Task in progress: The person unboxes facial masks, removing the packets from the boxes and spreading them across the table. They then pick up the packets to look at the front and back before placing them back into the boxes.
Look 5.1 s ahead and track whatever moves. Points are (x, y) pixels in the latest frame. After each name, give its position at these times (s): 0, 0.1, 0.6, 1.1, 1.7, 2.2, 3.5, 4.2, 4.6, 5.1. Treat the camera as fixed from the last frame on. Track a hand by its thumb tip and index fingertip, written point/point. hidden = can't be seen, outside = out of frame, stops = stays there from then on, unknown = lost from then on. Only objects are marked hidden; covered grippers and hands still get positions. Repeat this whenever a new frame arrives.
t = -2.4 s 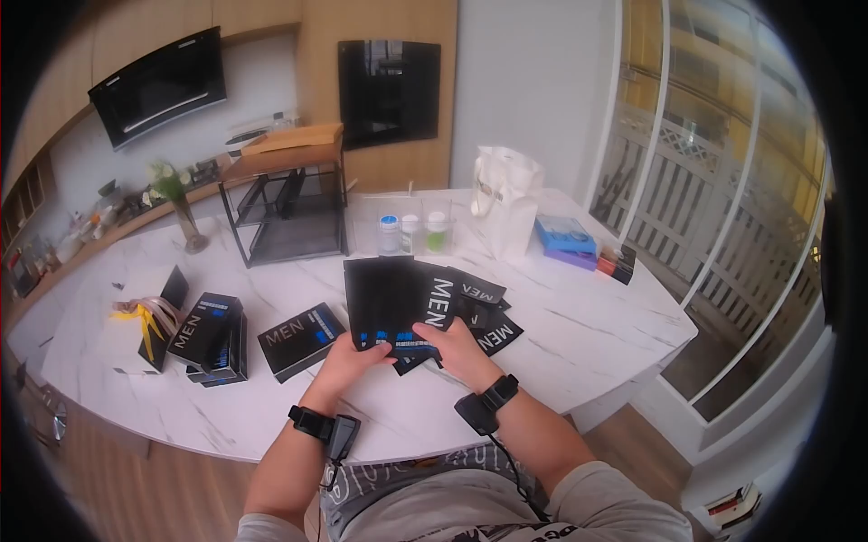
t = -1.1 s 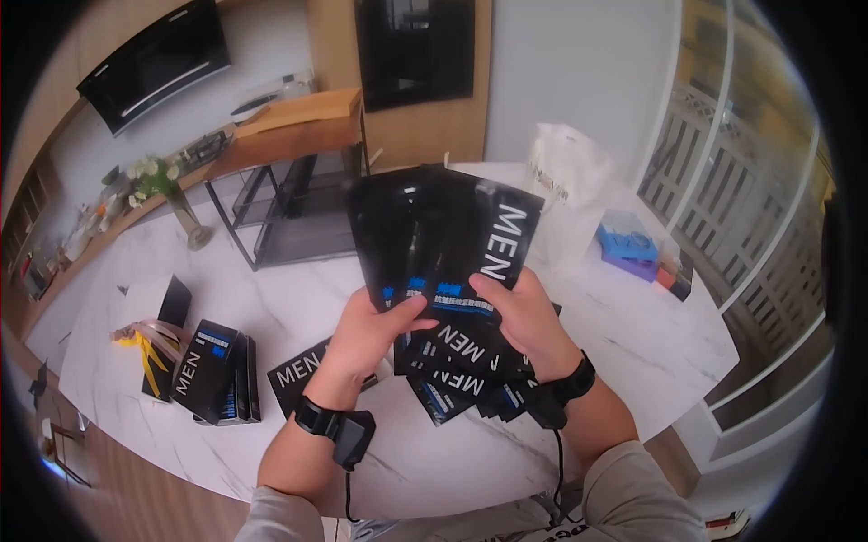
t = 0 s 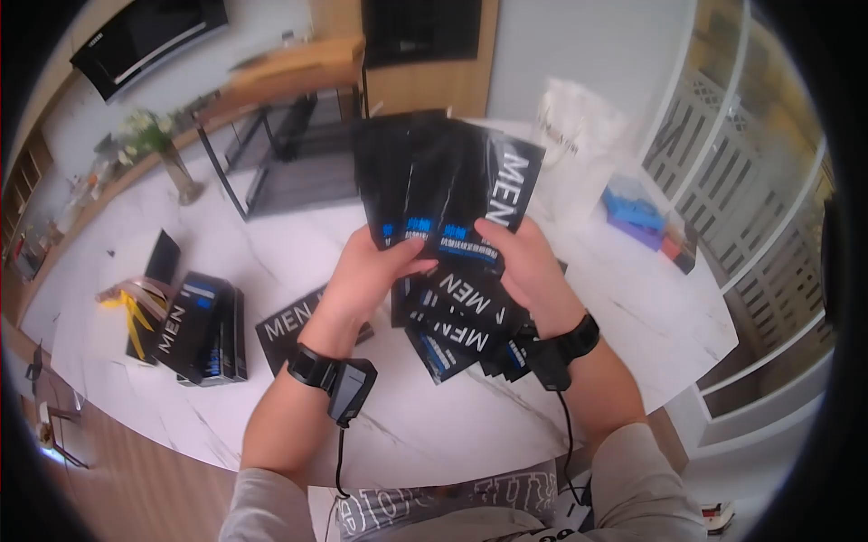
bunch of black MEN mask packets: (445, 187) (444, 172) (461, 176) (485, 172) (423, 169) (460, 195) (457, 195) (450, 263) stops
left hand: (418, 239)/(423, 224) (418, 226)/(422, 207) (431, 242)/(430, 224) (415, 228)/(366, 170) (409, 222)/(413, 203) (422, 238)/(422, 209) (426, 251)/(433, 238) (430, 303)/(436, 291) (432, 305)/(436, 293) (428, 302)/(429, 290)
right hand: (480, 222)/(468, 208) (490, 212)/(477, 195) (499, 222)/(486, 207) (507, 217)/(501, 202) (442, 310)/(432, 254) (493, 237)/(481, 217) (485, 234)/(471, 213) (477, 293)/(468, 272) stops

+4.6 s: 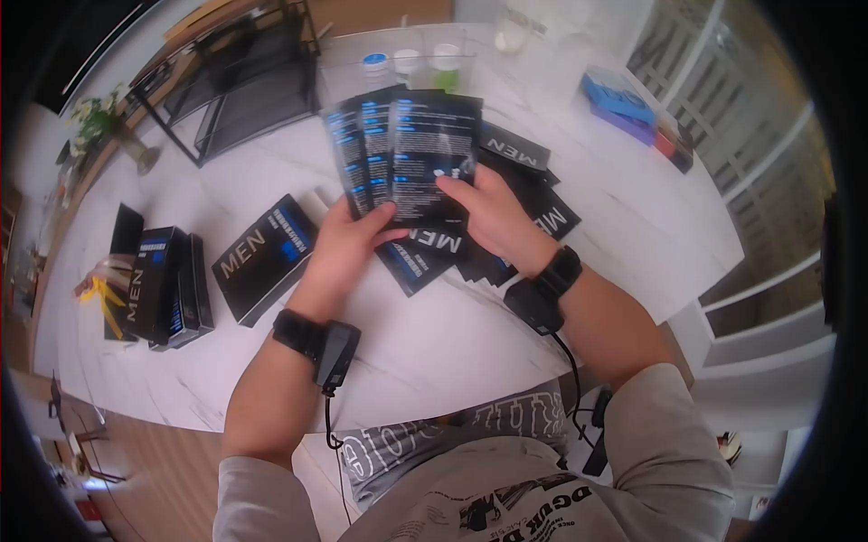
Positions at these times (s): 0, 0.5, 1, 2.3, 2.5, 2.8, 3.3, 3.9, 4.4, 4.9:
bunch of black MEN mask packets: (404, 157) (406, 156) (406, 158) (403, 160) (401, 166) (401, 182) (410, 189) (407, 188) (399, 189) (401, 194)
left hand: (389, 202)/(393, 189) (383, 200)/(385, 187) (385, 204)/(387, 187) (387, 210)/(361, 151) (392, 218)/(395, 181) (355, 187)/(385, 179) (330, 178)/(390, 181) (336, 178)/(391, 185) (331, 177)/(388, 181) (365, 193)/(387, 189)
right hand: (442, 177)/(430, 165) (439, 180)/(427, 163) (440, 181)/(429, 161) (437, 183)/(437, 144) (440, 183)/(440, 141) (442, 179)/(425, 169) (457, 156)/(431, 168) (451, 162)/(428, 172) (451, 161)/(426, 165) (432, 188)/(418, 177)

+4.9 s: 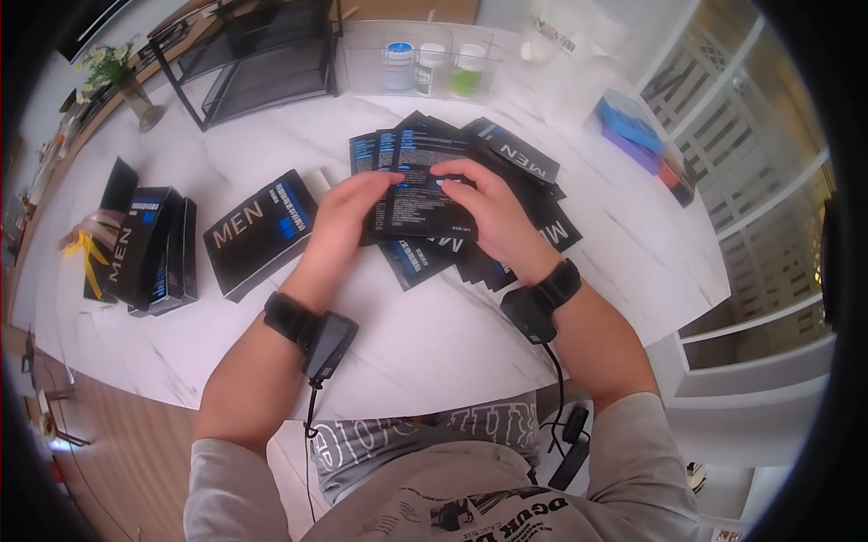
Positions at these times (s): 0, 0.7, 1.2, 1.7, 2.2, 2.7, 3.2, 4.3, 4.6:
bunch of black MEN mask packets: (414, 186) (445, 129) (390, 139) (405, 159) (418, 179) (420, 172) (442, 148) (434, 163) hidden
open black MEN mask box: (260, 233) (260, 233) (260, 233) (260, 233) (260, 233) (260, 233) (268, 230) (351, 197) (362, 202)
left hand: (378, 179)/(399, 179) (428, 223)/(413, 164) (388, 191)/(392, 177) (399, 197)/(380, 161) (416, 207)/(398, 162) (381, 212)/(376, 162) (276, 280)/(255, 200) (340, 263)/(334, 162) (343, 267)/(342, 165)
right hand: (446, 184)/(432, 171) (445, 196)/(485, 123) (450, 187)/(470, 141) (437, 190)/(445, 160) (439, 198)/(446, 176) (440, 195)/(435, 185) (470, 164)/(460, 157) (457, 184)/(462, 160) (431, 210)/(424, 177)

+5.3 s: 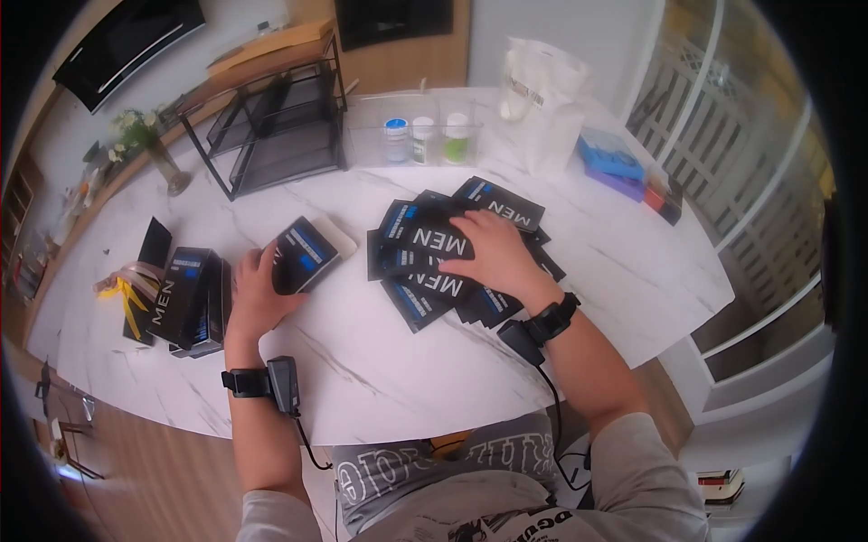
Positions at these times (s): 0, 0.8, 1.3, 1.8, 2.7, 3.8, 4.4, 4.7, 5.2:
bunch of black MEN mask packets: (427, 257) (435, 249) (449, 241) (447, 249) (404, 241) (408, 228) (407, 223) (420, 216) (407, 208)
left hand: (297, 300)/(274, 240) (417, 318)/(415, 239) (445, 291)/(438, 240) (501, 339)/(500, 292) (372, 265)/(384, 248) (357, 242)/(382, 235) (386, 255)/(393, 242) (387, 260)/(398, 259) (380, 257)/(382, 236)
right hand: (447, 257)/(458, 222) (457, 270)/(455, 225) (466, 242)/(470, 213) (482, 223)/(476, 211) (471, 232)/(468, 183) (479, 233)/(467, 236) (461, 229)/(466, 182) (427, 261)/(430, 245) (434, 249)/(436, 237)

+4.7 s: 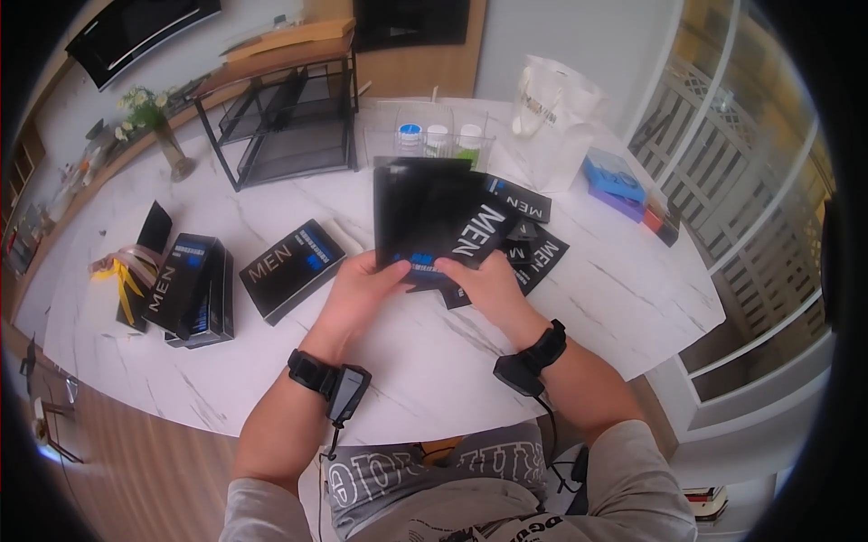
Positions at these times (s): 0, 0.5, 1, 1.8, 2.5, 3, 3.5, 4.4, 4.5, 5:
bunch of black MEN mask packets: (437, 221) (425, 212) (420, 215) (426, 212) (429, 214) (426, 213) stops
left hand: (401, 262)/(412, 261) (395, 258)/(398, 238) (397, 257)/(408, 241) (401, 262)/(410, 251) (400, 260)/(405, 245) (406, 266)/(407, 247) (405, 265)/(408, 246) (400, 263)/(399, 243) (401, 262)/(399, 242) unknown
right hand: (440, 266)/(443, 250) (448, 255)/(449, 242) (448, 258)/(446, 246) (457, 252)/(452, 241) stops

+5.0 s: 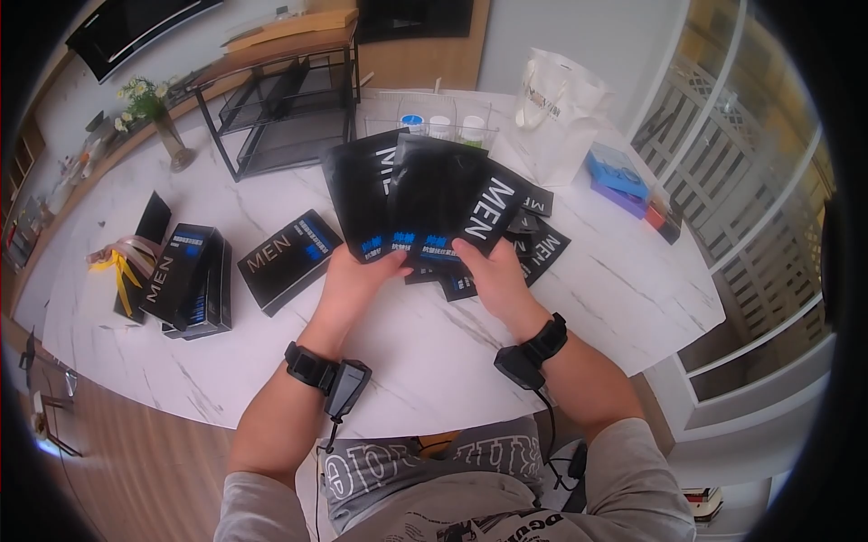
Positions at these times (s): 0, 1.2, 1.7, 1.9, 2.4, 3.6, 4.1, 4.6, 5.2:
bunch of black MEN mask packets: (422, 199) (425, 201) (425, 201) (425, 200) (424, 200) (452, 211) (429, 224) stops
right hand: (458, 241)/(451, 231) (458, 241)/(453, 233) (458, 241)/(455, 233) (458, 242)/(456, 233) (459, 241)/(453, 231) (442, 256)/(441, 225) (451, 243)/(449, 217) (460, 237)/(451, 226) (459, 238)/(450, 224)

